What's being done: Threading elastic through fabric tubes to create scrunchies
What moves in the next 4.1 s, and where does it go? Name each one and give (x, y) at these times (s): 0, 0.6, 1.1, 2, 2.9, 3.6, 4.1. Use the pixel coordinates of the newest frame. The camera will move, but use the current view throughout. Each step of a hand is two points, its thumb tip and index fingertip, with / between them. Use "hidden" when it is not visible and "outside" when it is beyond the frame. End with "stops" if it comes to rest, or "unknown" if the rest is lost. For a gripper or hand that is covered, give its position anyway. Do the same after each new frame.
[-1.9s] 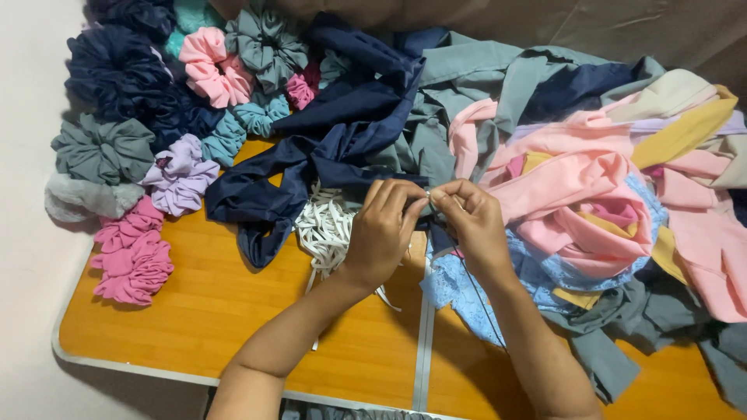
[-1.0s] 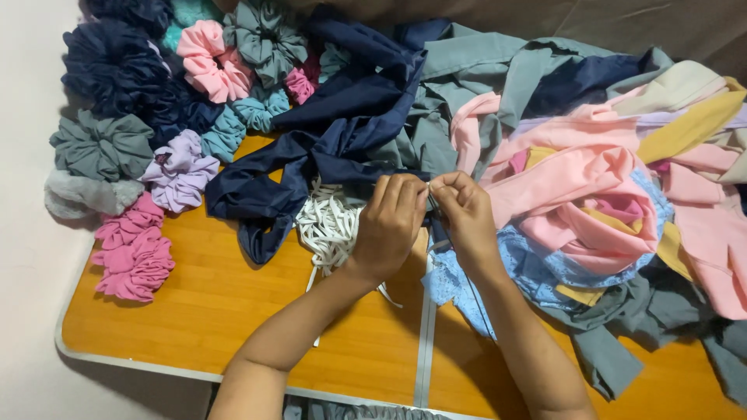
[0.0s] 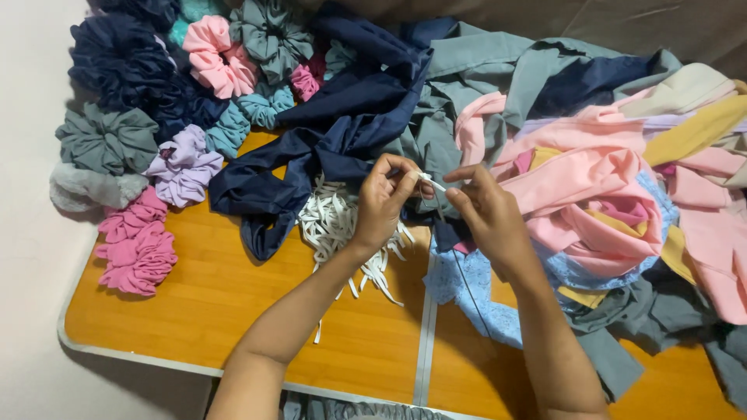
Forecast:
white elastic strip: (431, 181) (436, 185) (434, 185) (436, 188) (442, 181) (449, 194) (455, 186)
thin wire threading tool: (466, 280) (472, 277) (473, 277) (482, 287) (468, 272) (478, 277) (472, 273)
left hand: (415, 171)/(413, 171) (431, 185)/(427, 181) (434, 191)/(427, 189) (435, 192)/(436, 180) (434, 185)/(436, 182) (445, 192)/(448, 191) (443, 196)/(446, 194)
right hand: (448, 191)/(444, 177) (445, 188)/(443, 179) (441, 179)/(437, 174) (437, 197)/(442, 188) (452, 174)/(452, 180) (470, 160)/(473, 164) (489, 145)/(488, 151)

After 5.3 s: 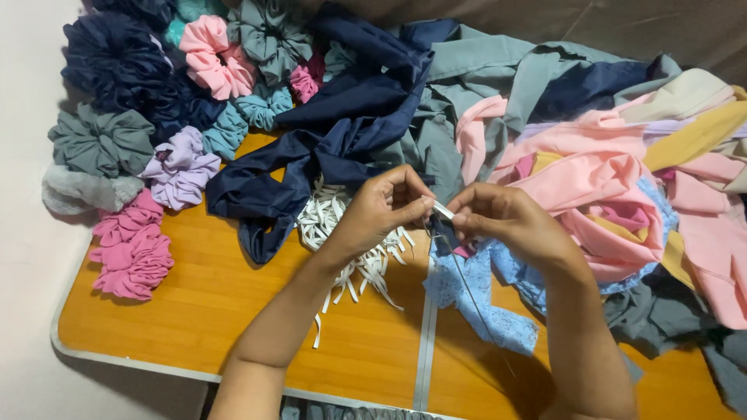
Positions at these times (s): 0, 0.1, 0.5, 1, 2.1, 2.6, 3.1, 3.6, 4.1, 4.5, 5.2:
white elastic strip: (444, 210) (442, 209) (438, 221) (424, 222) (402, 212) (400, 220) (446, 229) (533, 258) (524, 254) (523, 260) hidden
thin wire threading tool: (466, 286) (460, 282) (456, 281) (433, 249) (412, 234) (415, 248) (448, 235) (533, 260) (526, 257) (526, 261) hidden
navy satin fabric tube: (322, 146) (322, 146) (322, 146) (322, 146) (322, 146) (322, 146) (322, 146) (328, 149) (326, 149) (329, 150) (347, 188)
left hand: (432, 205)/(432, 197) (419, 190)/(418, 182) (399, 174)/(398, 167) (364, 148)/(364, 144) (324, 125)/(324, 121) (328, 126)/(324, 124) (370, 145)/(375, 140) (409, 192)/(416, 174) (409, 199)/(420, 185) (426, 210)/(435, 199) (522, 297)/(520, 307)
right hand: (455, 225)/(449, 218) (465, 232)/(458, 229) (476, 272)/(468, 260) (487, 291)/(481, 286) (480, 298)/(474, 291) (470, 317)/(465, 318) (521, 317)/(515, 321) (619, 341)/(620, 340) (619, 328)/(620, 320) (612, 319)/(607, 318) (544, 316)/(540, 323)

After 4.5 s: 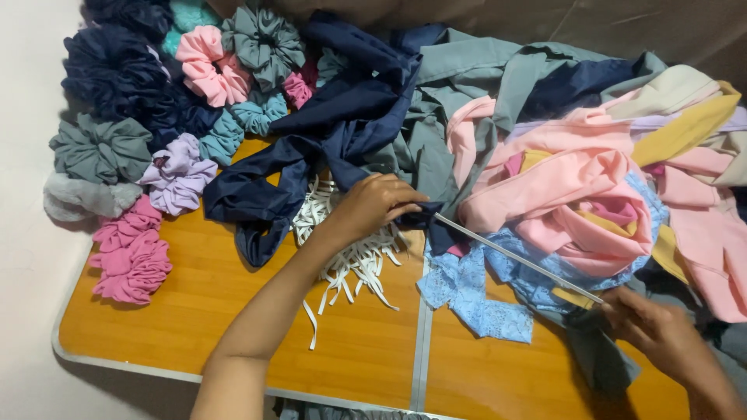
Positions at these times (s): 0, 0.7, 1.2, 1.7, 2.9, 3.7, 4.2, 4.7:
navy satin fabric tube: (321, 154) (340, 192) (354, 215) (348, 193) (353, 202) (457, 248) (397, 208) (454, 260)
left hand: (417, 210)/(426, 199) (514, 294)/(512, 305) (515, 317)/(515, 275) (417, 241)/(433, 244) (502, 278)/(494, 288) (427, 221)/(440, 225) (503, 308)/(523, 240) (449, 260)/(437, 242)
right hand: (607, 315)/(603, 315) (538, 314)/(534, 321) (554, 326)/(531, 313) (573, 320)/(559, 309) (538, 310)/(532, 304) (574, 315)/(568, 305) (571, 319)/(561, 311) (557, 310)/(552, 307)

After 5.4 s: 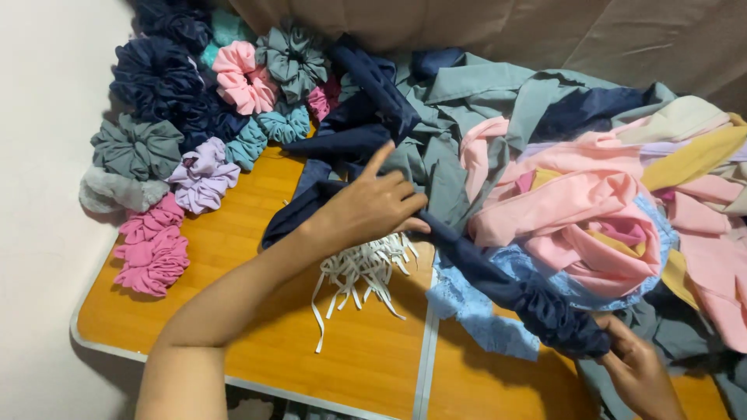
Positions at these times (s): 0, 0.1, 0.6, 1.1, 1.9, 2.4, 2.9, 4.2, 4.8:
navy satin fabric tube: (467, 259) (471, 274) (515, 284) (489, 285) (468, 258) (462, 249) (495, 259) (504, 271) (512, 288)
left hand: (432, 229)/(411, 205) (440, 248)/(419, 230) (500, 284)/(513, 219) (482, 262)/(471, 244) (437, 224)/(411, 219) (417, 199)/(409, 146) (484, 242)/(466, 240) (364, 147)/(377, 123) (478, 273)/(470, 262)
right hand: (590, 342)/(584, 337) (582, 337)/(574, 322) (578, 332)/(572, 320) (557, 334)/(552, 321) (556, 310)/(550, 296) (566, 303)/(558, 286) (544, 292)/(538, 285) (645, 353)/(639, 345) (622, 348)/(609, 331)

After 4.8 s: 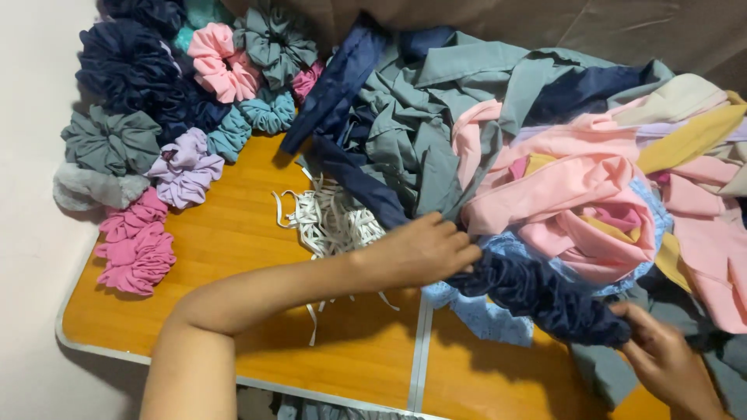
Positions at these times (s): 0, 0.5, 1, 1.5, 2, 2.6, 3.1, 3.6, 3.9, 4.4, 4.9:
navy satin fabric tube: (508, 280) (524, 284) (511, 281) (502, 278) (498, 280) (519, 288) (500, 280) (521, 284) (502, 278) (538, 288) (506, 279)
left hand: (473, 268)/(465, 256) (474, 241)/(508, 178) (498, 268)/(475, 256) (416, 218)/(415, 159) (471, 259)/(449, 245) (448, 233)/(465, 184) (454, 252)/(457, 257) (435, 227)/(449, 167) (445, 255)/(440, 241) (452, 292)/(526, 252) (459, 264)/(444, 244)
right hand: (618, 336)/(605, 320) (618, 337)/(606, 326) (575, 320)/(566, 307) (604, 341)/(597, 323) (580, 328)/(570, 318) (616, 347)/(610, 341) (576, 325)/(567, 315) (608, 336)/(600, 330) (590, 327)/(578, 319) (613, 336)/(602, 325) (590, 322)/(581, 318)

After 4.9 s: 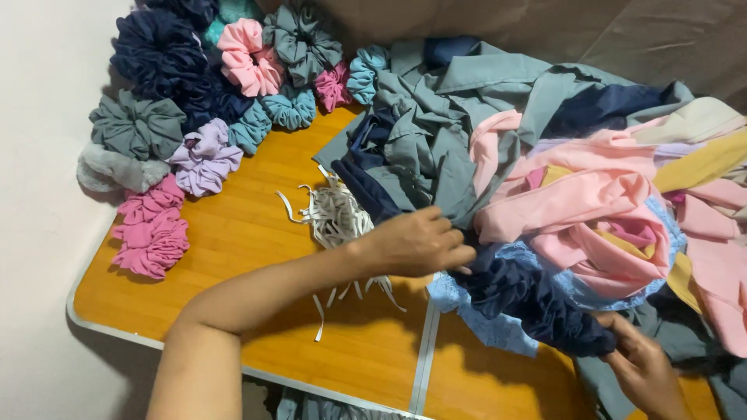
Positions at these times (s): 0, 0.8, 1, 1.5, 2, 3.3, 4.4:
navy satin fabric tube: (514, 289) (510, 284) (518, 290) (509, 279) (512, 290) (512, 283) (512, 271)
left hand: (469, 270)/(455, 250) (451, 252)/(447, 235) (470, 258)/(510, 248) (405, 217)/(414, 187) (451, 247)/(443, 241) (437, 239)/(483, 221) (431, 216)/(454, 227)
right hand: (595, 339)/(586, 334) (589, 341)/(583, 329) (588, 337)/(583, 319) (601, 347)/(592, 338) (595, 349)/(587, 338) (577, 336)/(571, 331) (556, 322)/(556, 313)

